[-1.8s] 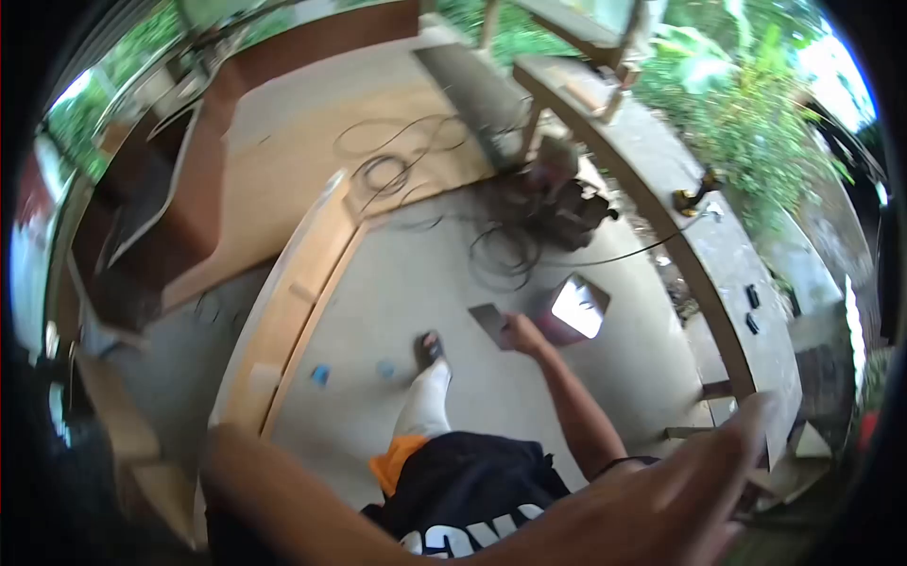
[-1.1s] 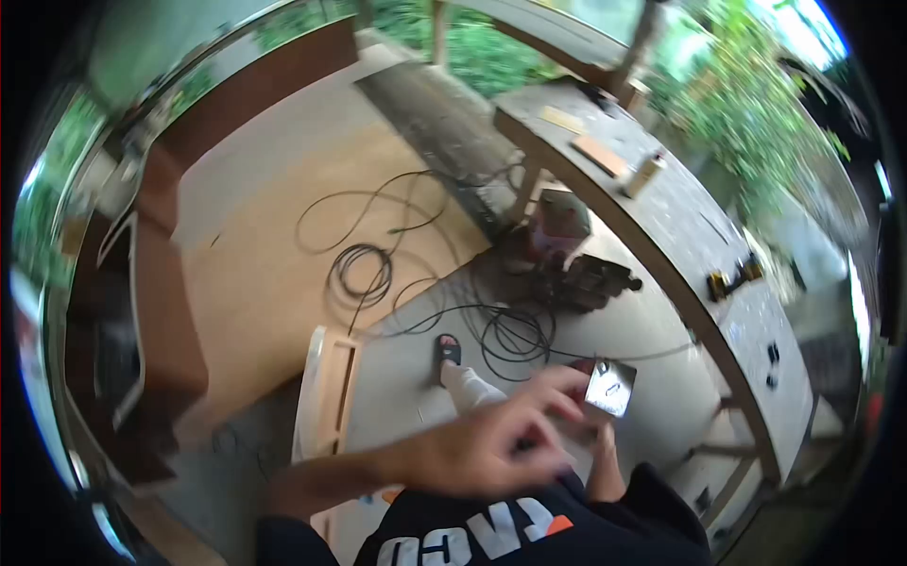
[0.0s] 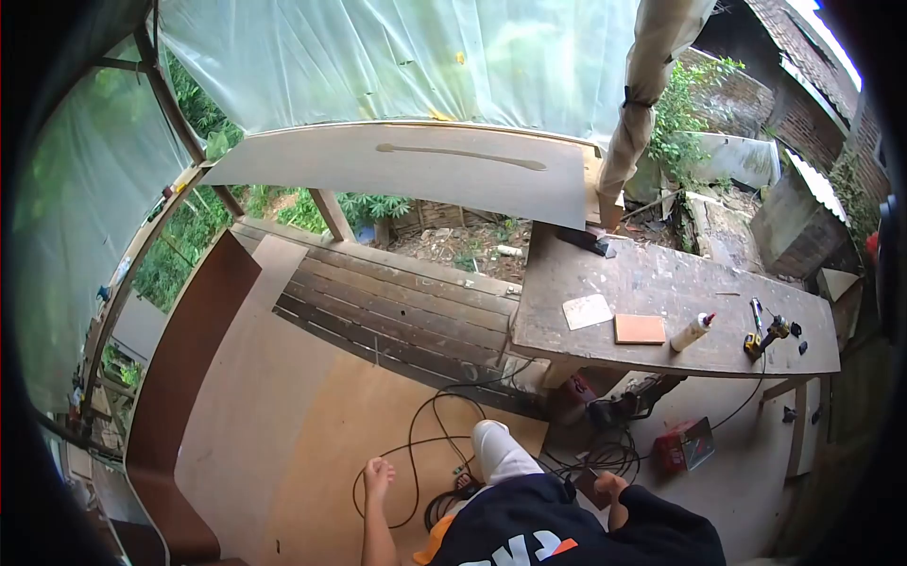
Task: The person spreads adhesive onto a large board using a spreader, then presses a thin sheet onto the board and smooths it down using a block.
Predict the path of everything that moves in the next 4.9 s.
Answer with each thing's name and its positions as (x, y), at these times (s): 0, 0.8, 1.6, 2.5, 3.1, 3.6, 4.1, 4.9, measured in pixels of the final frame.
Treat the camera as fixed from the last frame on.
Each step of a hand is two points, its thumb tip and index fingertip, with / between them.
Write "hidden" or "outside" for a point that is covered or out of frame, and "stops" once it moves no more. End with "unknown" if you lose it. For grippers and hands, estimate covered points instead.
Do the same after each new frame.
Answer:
brown rectangular spreader: (591, 487) (506, 195) (528, 168) (577, 153) (548, 157) (560, 254) (585, 177) (569, 150)
left hand: (384, 460)/(384, 460) (408, 233)/(407, 225) (454, 197)/(454, 180) (472, 190)/(475, 177) (487, 188)/(489, 176) stops
right hand: (597, 476)/(596, 475) (516, 203)/(506, 191) (533, 173)/(525, 168) (576, 158)/(576, 153) (554, 159)/(545, 155) (569, 256)/(556, 252) (582, 181)/(584, 177) (572, 153)/(566, 147)

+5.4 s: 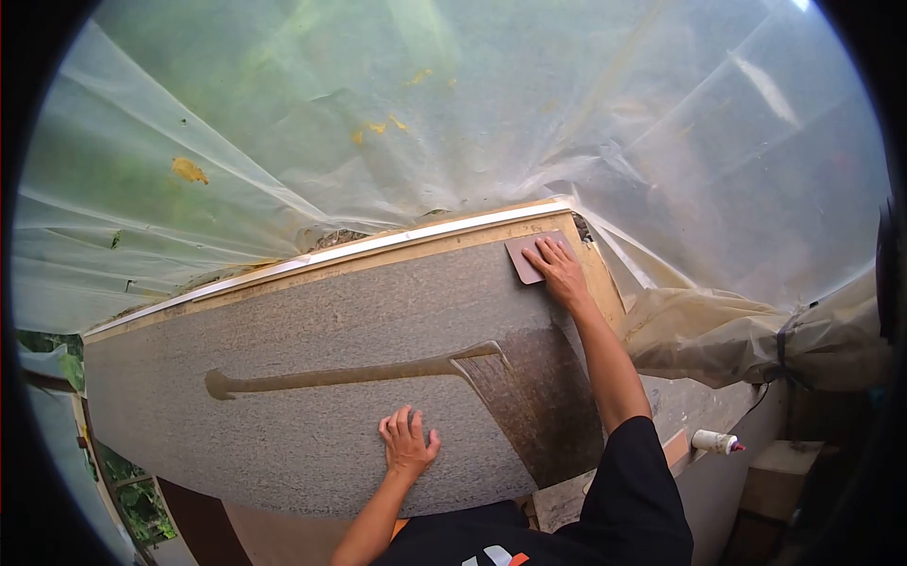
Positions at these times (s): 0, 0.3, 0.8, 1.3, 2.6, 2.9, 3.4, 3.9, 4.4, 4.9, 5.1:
brown rectangular spreader: (536, 256) (537, 254) (533, 266) (533, 254) (543, 258) (551, 266) (542, 265) (561, 310) (569, 336) (573, 360) (574, 368)
right hand: (545, 264)/(525, 247) (552, 263)/(527, 246) (544, 275)/(522, 260) (547, 262)/(523, 247) (555, 265)/(535, 246) (561, 272)/(541, 257) (562, 268)/(541, 260) (576, 316)/(557, 304) (586, 345)/(567, 329) (591, 368)/(570, 353) (591, 377)/(573, 362)

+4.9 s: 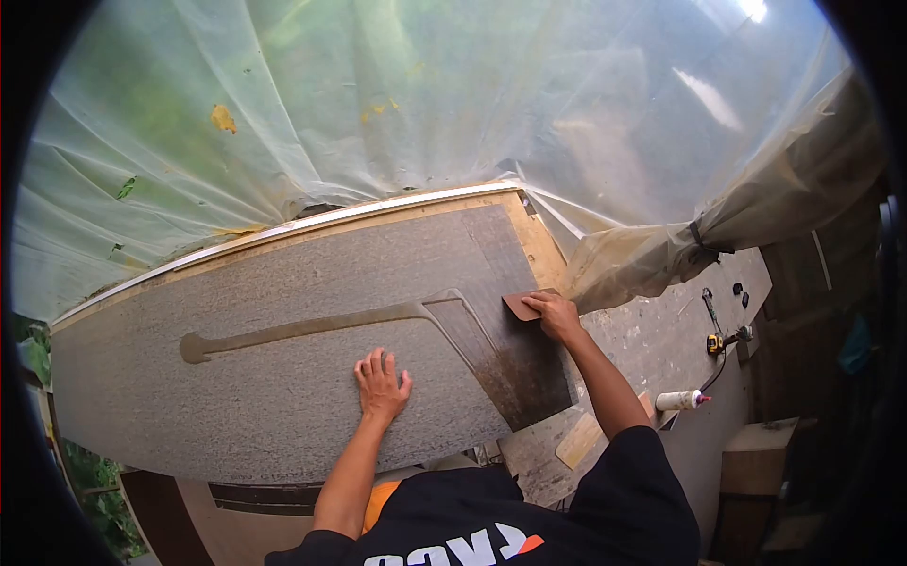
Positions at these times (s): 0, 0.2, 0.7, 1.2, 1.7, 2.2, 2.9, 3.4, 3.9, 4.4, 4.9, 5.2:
brown rectangular spreader: (527, 304) (529, 312) (541, 338) (560, 383) (583, 444) (510, 334) (513, 365) (552, 460) (554, 391) (560, 387) (560, 385) (555, 379)
right hand: (544, 311)/(524, 299) (546, 319)/(527, 306) (559, 343)/(540, 331) (576, 389)/(559, 378) (600, 445)/(583, 437) (530, 344)/(513, 329) (526, 370)/(506, 365) (567, 463)/(548, 453) (556, 420)/(566, 385) (545, 393)/(566, 372) (546, 386)/(562, 365) (539, 380)/(555, 358)

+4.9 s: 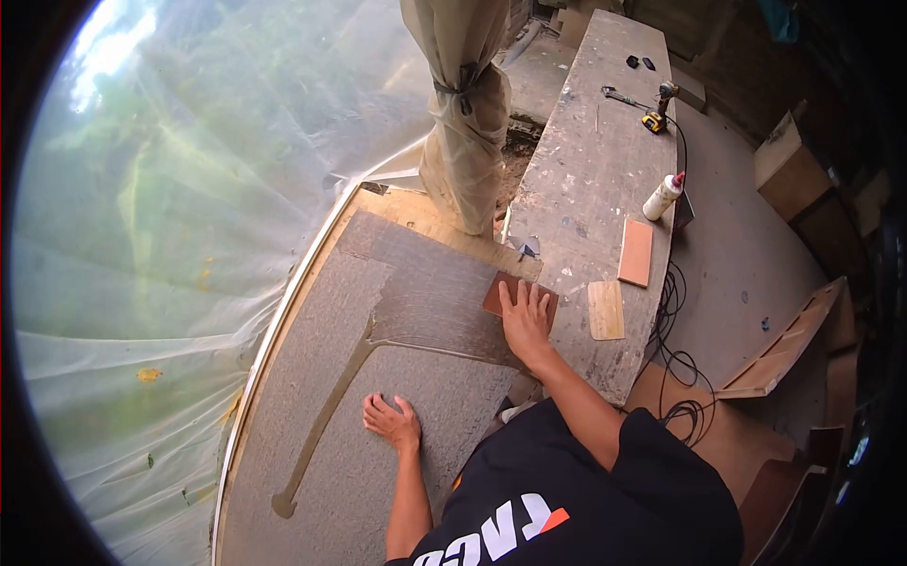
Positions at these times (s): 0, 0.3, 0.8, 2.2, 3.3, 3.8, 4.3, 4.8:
brown rectangular spreader: (519, 299) (511, 298) hidden (501, 285) (445, 264) (452, 267) (451, 262) (443, 284)

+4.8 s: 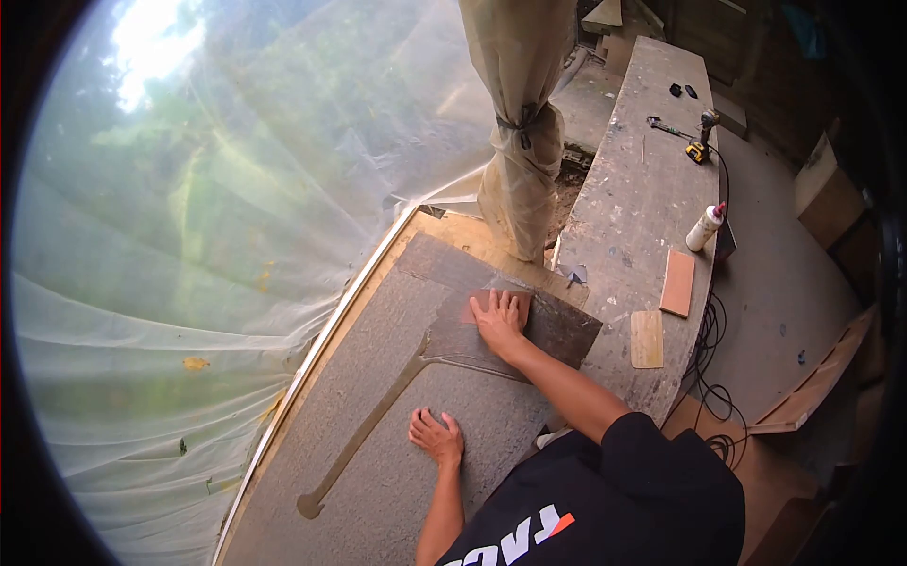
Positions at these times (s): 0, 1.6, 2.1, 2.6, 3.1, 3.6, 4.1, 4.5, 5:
brown rectangular spreader: (496, 307) (581, 341) (604, 352) (619, 333) (416, 299) (396, 291) stops
right hand: (485, 316)/(479, 297) (599, 339)/(575, 347) (620, 352)/(593, 355) (627, 349)/(616, 335) (435, 291)/(406, 292) (403, 288)/(386, 288) (404, 286)/(382, 287) (403, 288)/(384, 291) (401, 280)/(381, 286)

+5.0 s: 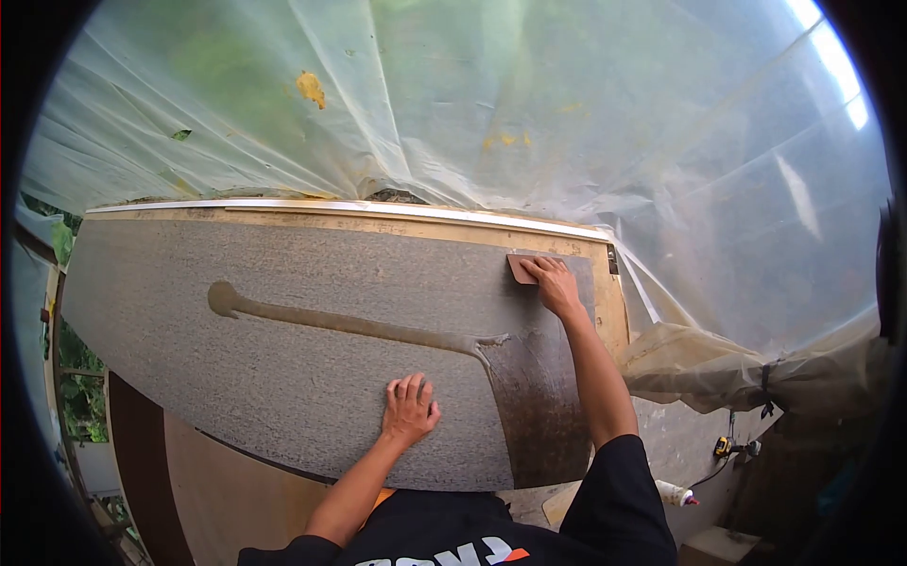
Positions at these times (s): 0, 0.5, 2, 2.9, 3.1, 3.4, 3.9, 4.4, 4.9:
brown rectangular spreader: (531, 269) (534, 286) (575, 499) (498, 266) (493, 260) (493, 266) (499, 266) (493, 262) (496, 252)
right hand: (543, 278)/(526, 258) (553, 293)/(533, 281) (575, 514)/(570, 498) (498, 270)/(487, 250) (495, 265)/(484, 245) (497, 273)/(483, 252) (506, 275)/(489, 256) (499, 269)/(483, 251) (503, 261)/(486, 244)

